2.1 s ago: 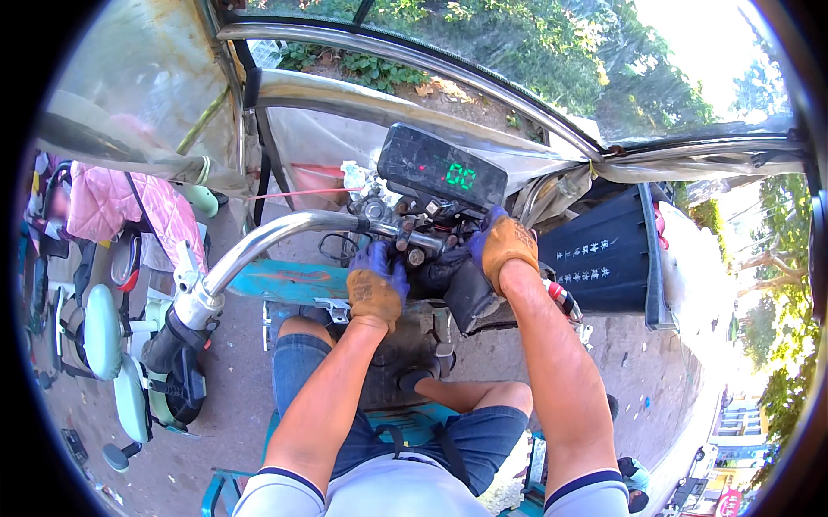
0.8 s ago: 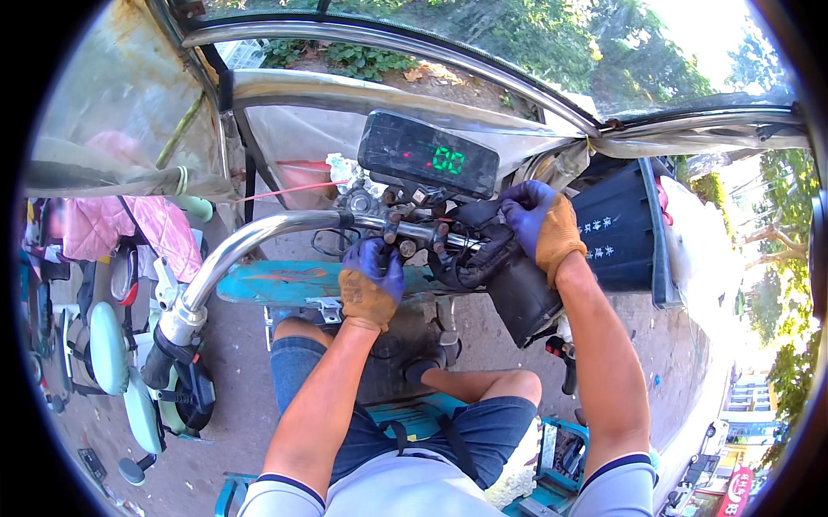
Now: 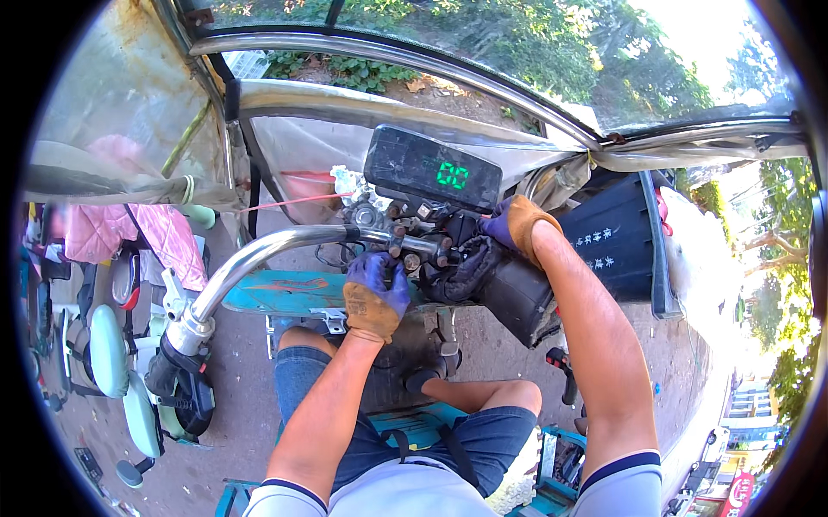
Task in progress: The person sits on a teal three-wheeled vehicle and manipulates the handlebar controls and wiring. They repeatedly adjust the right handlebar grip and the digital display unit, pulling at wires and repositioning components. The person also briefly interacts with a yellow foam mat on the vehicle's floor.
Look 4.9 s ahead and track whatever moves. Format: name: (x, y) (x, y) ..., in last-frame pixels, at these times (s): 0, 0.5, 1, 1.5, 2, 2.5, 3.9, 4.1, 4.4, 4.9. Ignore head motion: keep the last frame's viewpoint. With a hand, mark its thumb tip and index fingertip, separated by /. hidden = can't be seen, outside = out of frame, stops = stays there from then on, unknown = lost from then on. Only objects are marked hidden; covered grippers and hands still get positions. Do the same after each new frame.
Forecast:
black padded handlebar mitt: (508, 284) (508, 283) (512, 279) (500, 293) (493, 298) (492, 293) (481, 288) (492, 275) (489, 277) (496, 273)
black cable with white connectors: (335, 255) (331, 255) (332, 256) (332, 256) (328, 255) (329, 257) (375, 252) (484, 223) (470, 221) (499, 209)
left hand: (399, 267)/(391, 261) (398, 267)/(391, 261) (391, 263)/(378, 254) (390, 262)/(382, 253) (390, 257)/(384, 253) (398, 272)/(397, 264) (383, 267)/(370, 250) (359, 271)/(348, 247) (324, 287)/(314, 273) (328, 281)/(318, 268)
right hand: (480, 222)/(496, 220) (496, 210)/(514, 221) (536, 219)/(549, 223) (467, 239)/(456, 229) (454, 239)/(448, 232) (459, 241)/(457, 228) (447, 237)/(453, 227) (499, 211)/(502, 213) (485, 230)/(488, 217) (529, 193)/(521, 185)

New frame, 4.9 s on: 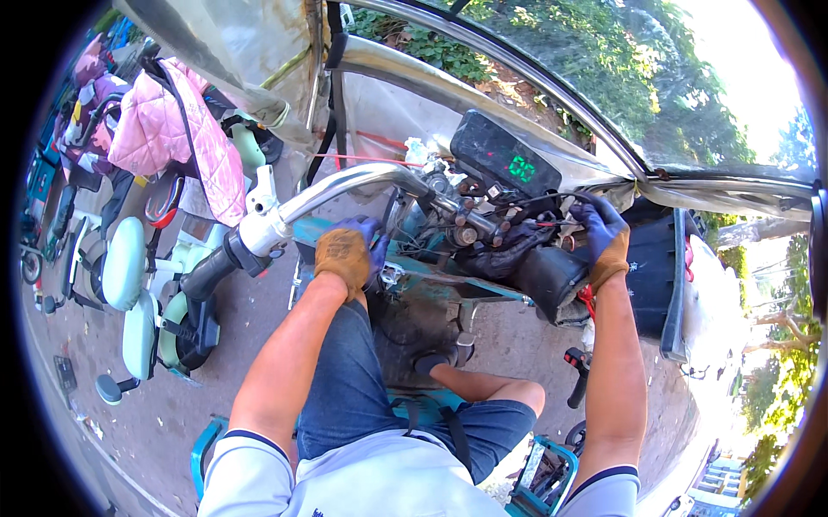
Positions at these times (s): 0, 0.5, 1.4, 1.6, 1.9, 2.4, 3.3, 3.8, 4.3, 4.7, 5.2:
black padded handlebar mitt: (537, 269) (538, 267) (544, 271) (542, 268) (542, 268) (542, 268) (537, 272) (552, 298) (586, 274) (535, 247) (551, 257)
black cable with white connectors: (554, 211) (554, 204) (566, 233) (524, 238) (470, 245) (483, 234) (524, 216) (494, 246) (490, 257) (510, 294) (497, 286)
left hand: (384, 238)/(376, 225) (377, 235)/(371, 222) (573, 227)/(590, 204) (522, 236)/(514, 225) (450, 266)/(451, 251) (477, 259)/(462, 247) (510, 221)/(518, 225) (469, 293)/(477, 293) (463, 313)/(473, 311) (451, 333)/(471, 301) (500, 302)/(500, 291)
right hand: (582, 203)/(577, 195) (572, 208)/(578, 191) (593, 320)/(604, 308) (596, 319)/(606, 308) (592, 320)/(607, 308) (593, 325)/(608, 311) (551, 250)/(543, 241) (526, 254)/(498, 215) (511, 236)/(516, 211) (546, 287)/(544, 274) (527, 292)/(525, 259)

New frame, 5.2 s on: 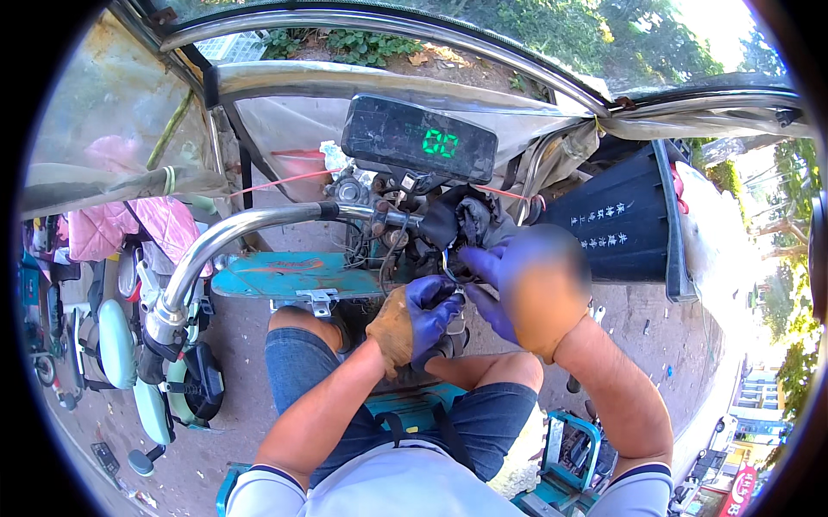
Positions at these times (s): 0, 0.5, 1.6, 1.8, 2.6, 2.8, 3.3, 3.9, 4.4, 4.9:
black padded handlebar mitt: (489, 230) (489, 230) (489, 230) (489, 230) (496, 269) (502, 258) (531, 271) (521, 265) (528, 272) (577, 323)
black cable with white connectors: (452, 287) (449, 301) (422, 291) (421, 291) (407, 291) (401, 284) (388, 287) (363, 276) (366, 256) (374, 249)
left hand: (457, 305)/(457, 290) (443, 270)/(447, 255) (430, 270)/(436, 262) (423, 286)/(432, 276) (398, 290)/(411, 270) (389, 280)/(400, 255) (369, 281)/(385, 248) (340, 270)/(355, 251) (338, 246)/(357, 235) (350, 235)/(359, 219)
right hand: (480, 292)/(470, 255) (469, 291)/(457, 265) (473, 356)/(452, 335) (505, 316)/(496, 279) (477, 228)/(491, 215) (511, 207)/(516, 198) (565, 242)/(566, 238) (586, 307)/(591, 256) (598, 279)/(590, 256) (587, 396)/(590, 388)

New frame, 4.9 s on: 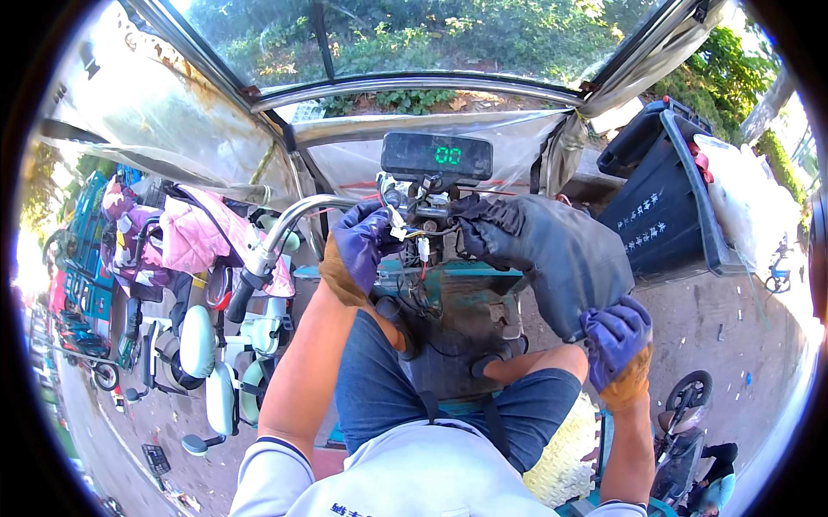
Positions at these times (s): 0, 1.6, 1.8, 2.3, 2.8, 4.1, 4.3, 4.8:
black padded handlebar mitt: (556, 256) (573, 251) (592, 278) (583, 281) (580, 295) (566, 284) stops
black cable with white connectors: (406, 230) (409, 247) stops
left hand: (383, 212)/(390, 204) (535, 228)/(532, 211) (565, 271)/(567, 247) (531, 291)/(530, 240) (548, 286)/(558, 250) (528, 236)/(534, 236) (487, 255)/(501, 253) (516, 218)/(511, 183)
right hand: (594, 336)/(589, 321) (626, 281)/(616, 257) (637, 353)/(633, 331) (636, 298)/(641, 264) (595, 235)/(597, 247) (600, 216)/(595, 203) (604, 213)/(603, 196) (597, 221)/(607, 188)

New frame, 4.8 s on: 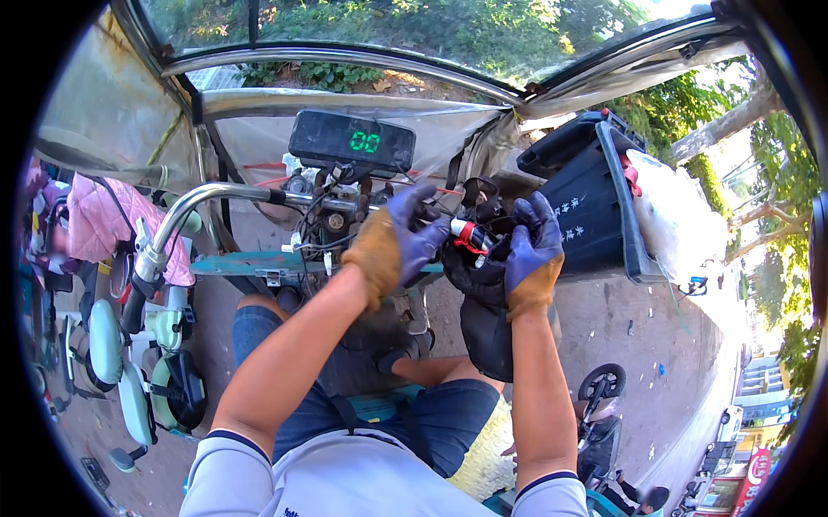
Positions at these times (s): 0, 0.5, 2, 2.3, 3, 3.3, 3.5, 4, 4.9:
left hand: (435, 221)/(433, 181) (433, 224)/(449, 189) (468, 221)/(480, 211) (448, 176)/(459, 159) (473, 209)/(483, 204) (475, 194)/(483, 192) (481, 201)/(489, 188) (470, 181)/(479, 174) (455, 223)/(460, 216)
right hand: (523, 229)/(538, 196) (497, 230)/(487, 187) (515, 235)/(513, 199) (502, 233)/(507, 189) (520, 235)/(539, 189) (487, 233)/(499, 184) (491, 234)/(499, 191) (507, 229)/(515, 190) (512, 236)/(514, 194)

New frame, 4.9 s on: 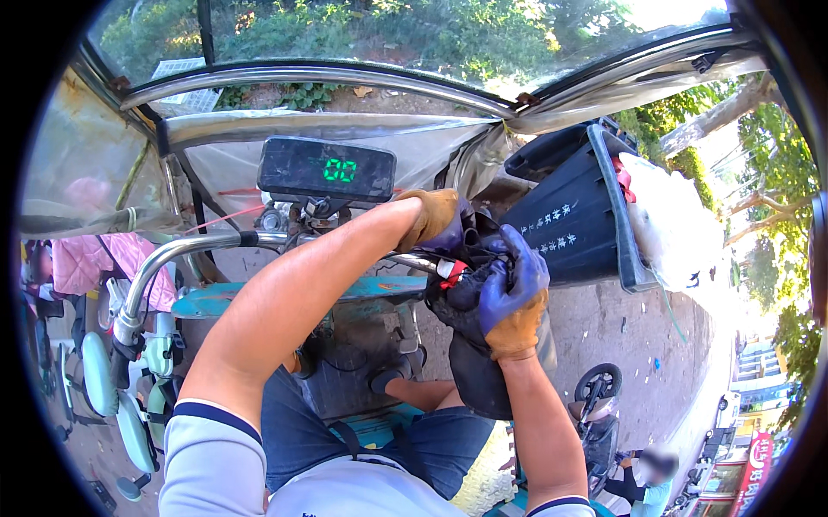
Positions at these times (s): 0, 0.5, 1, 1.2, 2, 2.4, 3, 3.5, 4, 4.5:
left hand: (446, 251)/(450, 242) (453, 249)/(465, 240) (470, 250)/(479, 245) (467, 221)/(481, 216) (458, 267)/(474, 246) (447, 258)/(461, 243) (447, 243)/(457, 229) (422, 272)/(426, 253) (392, 169)/(400, 155) (434, 150)/(430, 131)
right hand: (508, 274)/(510, 229) (511, 279)/(516, 233) (517, 282)/(521, 244) (510, 273)/(503, 242) (508, 256)/(509, 252) (508, 260)/(512, 248) (506, 259)/(512, 244) (506, 258)/(510, 244) (507, 258)/(515, 241) (529, 262)/(532, 245)

